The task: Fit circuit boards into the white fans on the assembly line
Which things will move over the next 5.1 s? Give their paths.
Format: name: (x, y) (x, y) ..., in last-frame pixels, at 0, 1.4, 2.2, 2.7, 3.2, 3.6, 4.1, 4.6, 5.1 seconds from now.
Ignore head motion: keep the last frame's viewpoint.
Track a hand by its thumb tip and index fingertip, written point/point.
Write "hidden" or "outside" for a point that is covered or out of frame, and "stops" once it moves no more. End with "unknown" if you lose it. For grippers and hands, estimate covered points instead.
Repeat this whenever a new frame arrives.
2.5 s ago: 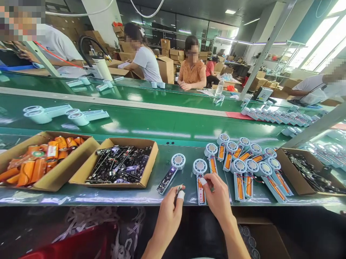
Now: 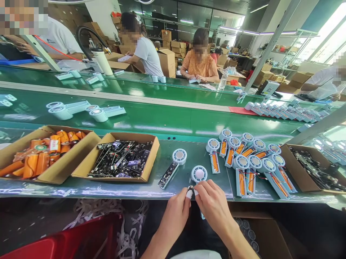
black circuit board: (191, 191) (183, 192) (186, 192) (185, 196) (184, 199) (181, 199) (180, 194) (180, 195) (181, 199)
left hand: (188, 195)/(191, 204) (182, 195)/(187, 186) (191, 193)/(192, 198) (186, 199)/(192, 191) (186, 198)/(193, 190) (186, 197)/(194, 189) (177, 197)/(186, 183) (174, 202)/(191, 190) (180, 200)/(186, 192)
right hand: (199, 189)/(194, 196) (203, 203)/(192, 208) (197, 194)/(191, 195) (198, 190)/(193, 194) (196, 191)/(194, 201) (197, 190)/(190, 190) (213, 201)/(196, 201) (204, 198)/(196, 204) (198, 195)/(189, 195)

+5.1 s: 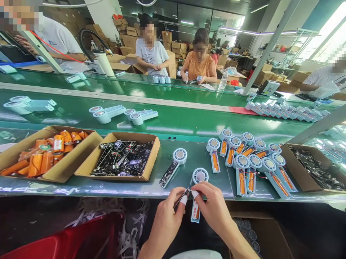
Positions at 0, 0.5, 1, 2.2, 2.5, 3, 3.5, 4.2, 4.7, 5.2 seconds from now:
pale blue handheld fan: (198, 191) (198, 188) (196, 188) (199, 197) (197, 192) (198, 195) (201, 192) (196, 182) (195, 175) (198, 169)
black circuit board: (182, 198) (189, 192) (187, 194) (214, 219) (217, 208) (204, 214) (207, 209) (199, 195) (198, 186) (202, 178)
left hand: (181, 199)/(186, 191) (183, 205)/(191, 190) (182, 198)/(194, 190) (207, 202)/(206, 191) (201, 195)/(196, 186) (198, 195)/(195, 190) (201, 198)/(197, 186) (195, 190)/(191, 179) (192, 183)/(195, 176) (172, 184)/(173, 173)
right hand: (198, 194)/(189, 194) (196, 192)/(189, 193) (196, 190)/(187, 190) (207, 204)/(207, 203) (208, 196)/(209, 184) (195, 220)/(200, 228) (207, 197)/(206, 212) (203, 207)/(200, 184) (202, 200)/(202, 177) (207, 187)/(203, 171)

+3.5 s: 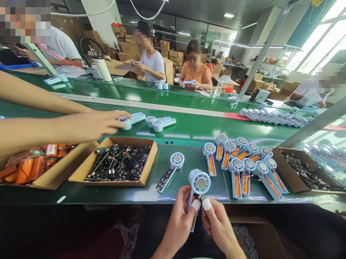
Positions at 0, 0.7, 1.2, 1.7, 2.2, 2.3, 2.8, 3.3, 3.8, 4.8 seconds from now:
pale blue handheld fan: (171, 170) (171, 170) (171, 170) (173, 171) (173, 170) (173, 170) (174, 170) (174, 171) (174, 170) (173, 162)
pale blue handheld fan: (198, 195) (194, 186) (192, 179) (194, 171) (194, 172) (195, 172) (195, 172) (195, 173) (195, 172) (184, 161)
black circuit board: (204, 212) (196, 198) (195, 190) (199, 181) (199, 182) (200, 182) (200, 184) (199, 184) (199, 183) (185, 165)
left hand: (198, 200)/(194, 189) (192, 193)/(188, 183) (189, 186)/(192, 180) (169, 188)/(171, 177) (168, 186)/(172, 177) (168, 187)/(171, 176) (170, 183)/(176, 173) (175, 187)/(178, 173) (174, 186)/(176, 175) (155, 189)/(166, 177)
right hand: (204, 199)/(203, 215) (200, 210)/(197, 187) (199, 204)/(199, 180) (204, 191)/(199, 174) (202, 191)/(198, 180) (201, 191)/(200, 177) (200, 188)/(196, 177) (201, 188)/(196, 177) (201, 187)/(196, 176) (180, 173)/(182, 168)

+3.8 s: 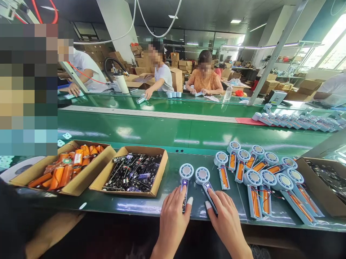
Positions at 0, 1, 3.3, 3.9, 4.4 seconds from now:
pale blue handheld fan: (184, 183) (182, 175) (225, 141) stops
pale blue handheld fan: (207, 186) (192, 177) (234, 142) stops
black circuit board: (211, 198) (192, 182) (234, 147) stops
pale blue handheld fan: (222, 167) (222, 167) (222, 167) (206, 180) (195, 191)
pale blue handheld fan: (253, 189) (253, 189) (231, 188) (237, 185) (237, 185)
black circuit board: hidden hidden (156, 151) (190, 202) (184, 197)
left hand: (185, 199)/(187, 187) (165, 202)/(176, 189) (152, 153)/(153, 151) (188, 198)/(192, 194) (182, 209)/(185, 203)
right hand: (213, 203)/(207, 190) (191, 184)/(192, 179) (234, 196)/(233, 176) (214, 191)/(208, 184) (210, 195)/(204, 196)

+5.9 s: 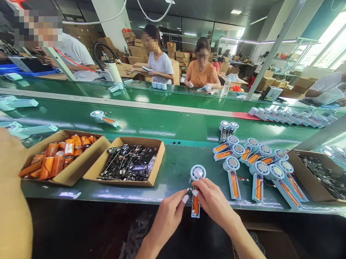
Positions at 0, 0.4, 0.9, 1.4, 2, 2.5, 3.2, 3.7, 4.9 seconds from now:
left hand: (185, 197)/(193, 193) (186, 196)/(194, 191) (185, 197)/(190, 195) (183, 199)/(188, 191) (183, 197)/(189, 199) (185, 196)/(191, 196) (184, 196)/(186, 185) (183, 198)/(191, 189) (172, 203)/(191, 186)
right hand: (199, 190)/(191, 189) (199, 190)/(193, 190) (207, 202)/(194, 201) (202, 198)/(192, 202) (205, 198)/(193, 201) (200, 194)/(191, 198) (199, 187)/(193, 188) (198, 188)/(191, 188) (199, 185)/(194, 187)

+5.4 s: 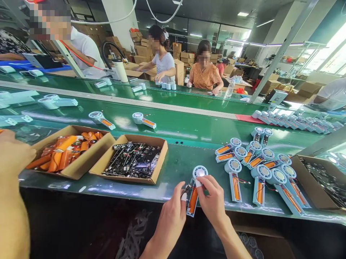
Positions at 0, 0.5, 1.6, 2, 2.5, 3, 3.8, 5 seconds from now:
black circuit board: (185, 191) (190, 190) (192, 192) (204, 216) (216, 210) (215, 215) (201, 203) (197, 197)
left hand: (180, 197)/(185, 183) (184, 200)/(191, 189) (188, 197)/(197, 190) (192, 193)/(196, 197) (200, 193)/(200, 188) (197, 196)/(196, 184) (190, 194)/(197, 187) (193, 193)/(191, 182)
right hand: (201, 182)/(194, 181) (199, 190)/(194, 196) (198, 191)/(191, 190) (202, 192)/(200, 195) (207, 198)/(207, 194) (207, 201)/(207, 193) (200, 199)/(204, 219) (202, 212)/(197, 186)

